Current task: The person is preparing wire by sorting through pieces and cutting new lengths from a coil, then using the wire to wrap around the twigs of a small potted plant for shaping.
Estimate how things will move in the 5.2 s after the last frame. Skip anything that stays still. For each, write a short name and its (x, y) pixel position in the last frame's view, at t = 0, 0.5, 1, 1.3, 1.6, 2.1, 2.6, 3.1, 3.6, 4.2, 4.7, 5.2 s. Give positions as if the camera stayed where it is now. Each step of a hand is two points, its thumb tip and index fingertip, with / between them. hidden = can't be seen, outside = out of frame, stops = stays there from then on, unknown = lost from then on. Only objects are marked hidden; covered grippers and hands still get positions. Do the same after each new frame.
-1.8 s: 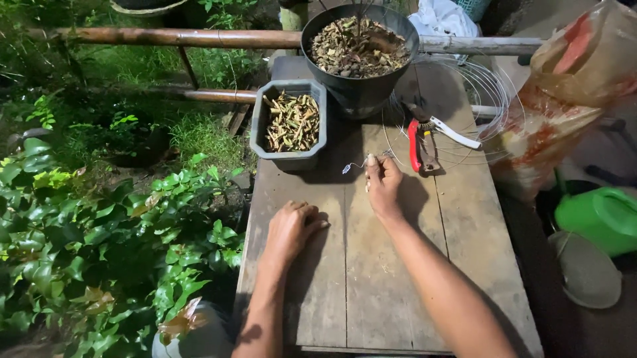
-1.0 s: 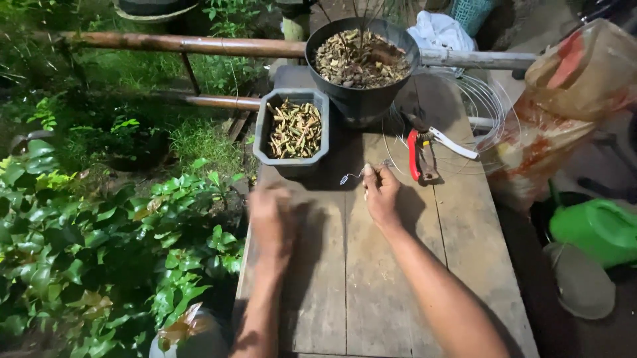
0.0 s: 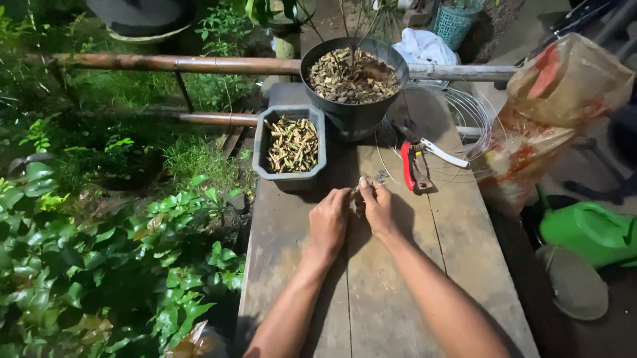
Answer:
left hand: (348, 200)/(352, 193) (349, 201)/(350, 199) (351, 205)/(347, 199) (350, 201)/(348, 197) (349, 198)/(348, 200) (347, 195)/(346, 199) (347, 200)/(346, 202) (349, 195)/(347, 196) (354, 197)/(352, 208) (351, 194)/(352, 203) (353, 199)/(354, 202) (352, 196)/(346, 208)
right hand: (362, 180)/(357, 188) (357, 183)/(361, 185) (362, 184)/(363, 180) (358, 183)/(360, 184) (363, 182)/(362, 190) (358, 182)/(356, 188) (347, 188)/(348, 190) (358, 181)/(354, 188) stops

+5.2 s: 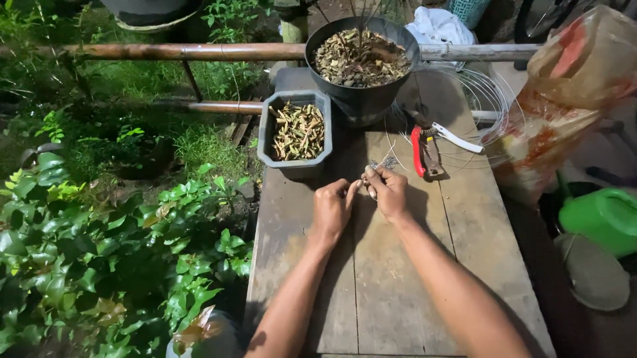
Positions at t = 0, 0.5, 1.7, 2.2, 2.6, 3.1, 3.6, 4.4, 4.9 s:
left hand: (359, 184)/(353, 196) (358, 186)/(356, 180) (353, 182)/(347, 187) (356, 186)/(352, 199) (356, 185)/(350, 195) (345, 190)/(344, 193) (347, 192)/(345, 195) (348, 192)/(345, 195) (345, 185)/(343, 189)
right hand: (367, 167)/(363, 177) (362, 170)/(360, 176) (361, 170)/(359, 174) (359, 169)/(360, 170) (367, 167)/(361, 172) (376, 161)/(366, 165) (380, 162)/(369, 167) (381, 160)/(370, 166) (376, 163)/(371, 165)

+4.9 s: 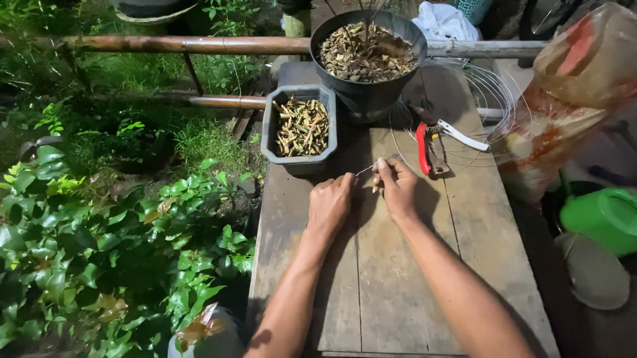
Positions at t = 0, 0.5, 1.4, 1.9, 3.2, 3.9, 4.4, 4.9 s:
bent piece of silver wire: (369, 168) (372, 170) (377, 170) (386, 162) (389, 165) (388, 161) (390, 164) (387, 159)
left hand: (350, 184)/(348, 187) (353, 186)/(360, 177) (362, 187)/(364, 181) (357, 174)/(370, 185) (366, 180)/(369, 183) (362, 178)/(364, 182) (361, 177)/(361, 183) (366, 180)/(367, 179)
right hand: (381, 161)/(377, 163) (392, 157)/(391, 156) (378, 162)/(377, 163) (375, 165)/(370, 169) (374, 166)/(371, 170) (365, 172)/(367, 176) (371, 167)/(370, 176) (371, 166)/(365, 171)

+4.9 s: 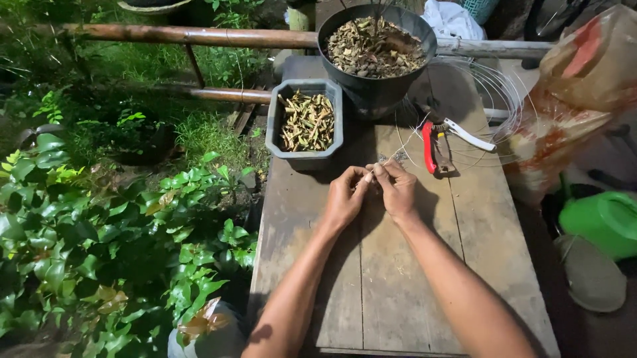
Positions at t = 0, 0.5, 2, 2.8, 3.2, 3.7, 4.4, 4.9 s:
bent piece of silver wire: (391, 157) (379, 165) (386, 161) (386, 164) (380, 169) stops
left hand: (370, 177)/(371, 176) (369, 176)/(374, 180) (365, 176)/(359, 185) (366, 180)/(359, 191) (363, 183)/(355, 190) (357, 181)/(355, 187) stops
right hand: (375, 163)/(368, 168) (380, 164)/(373, 171) (370, 165)/(366, 176) (379, 164)/(368, 175) (388, 159)/(376, 168) (377, 164)/(368, 170) (378, 162)/(375, 170) (388, 160)/(381, 167)

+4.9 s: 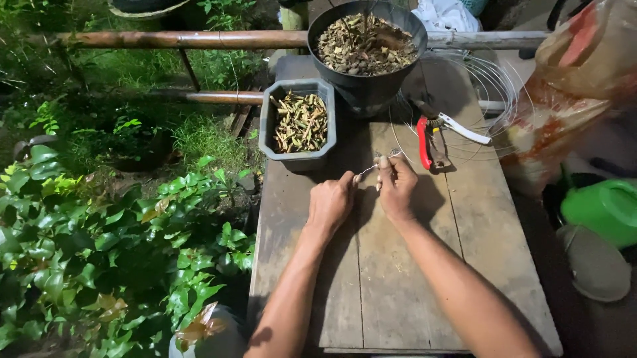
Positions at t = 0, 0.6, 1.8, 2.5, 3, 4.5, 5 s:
bent piece of silver wire: (374, 167) (380, 169) (390, 160) (387, 160) (374, 168) (389, 140) (374, 169)
left hand: (354, 181)/(350, 186) (361, 187)/(355, 191) (365, 183)/(364, 178) (362, 176)/(365, 175) (362, 178)/(366, 171) (369, 178)/(368, 180) (361, 168)/(367, 172)
right hand: (385, 157)/(377, 164) (402, 148)/(392, 155) (390, 154)/(385, 161) (376, 163)/(372, 172) (378, 162)/(374, 168) (370, 169)/(368, 176) (380, 158)/(373, 166)

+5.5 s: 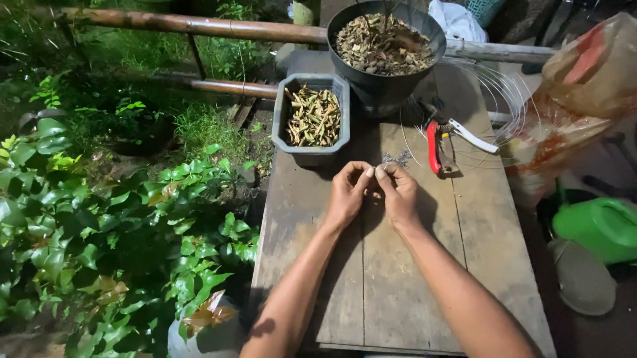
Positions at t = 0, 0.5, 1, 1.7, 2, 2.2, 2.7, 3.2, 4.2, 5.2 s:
bent piece of silver wire: (383, 159) (403, 141) (376, 132) (348, 156) (357, 144) (360, 141) (380, 133) (405, 132) (412, 131) (406, 132)
left hand: (372, 169)/(372, 169) (368, 180)/(370, 174) (363, 183)/(366, 179) (364, 187)/(365, 185) (365, 184)/(365, 182) (368, 184)/(366, 180) (362, 178)/(361, 177) (368, 177)/(363, 179) (369, 174)/(360, 186) (369, 176)/(367, 182)
right hand: (379, 169)/(378, 174) (372, 172)/(373, 175) (369, 176)/(372, 174) (372, 177)/(372, 177) (375, 177)/(373, 175) (374, 172)/(373, 172) (374, 164)/(374, 166) (381, 156)/(371, 165) (377, 158)/(377, 166) (376, 160)/(373, 161)

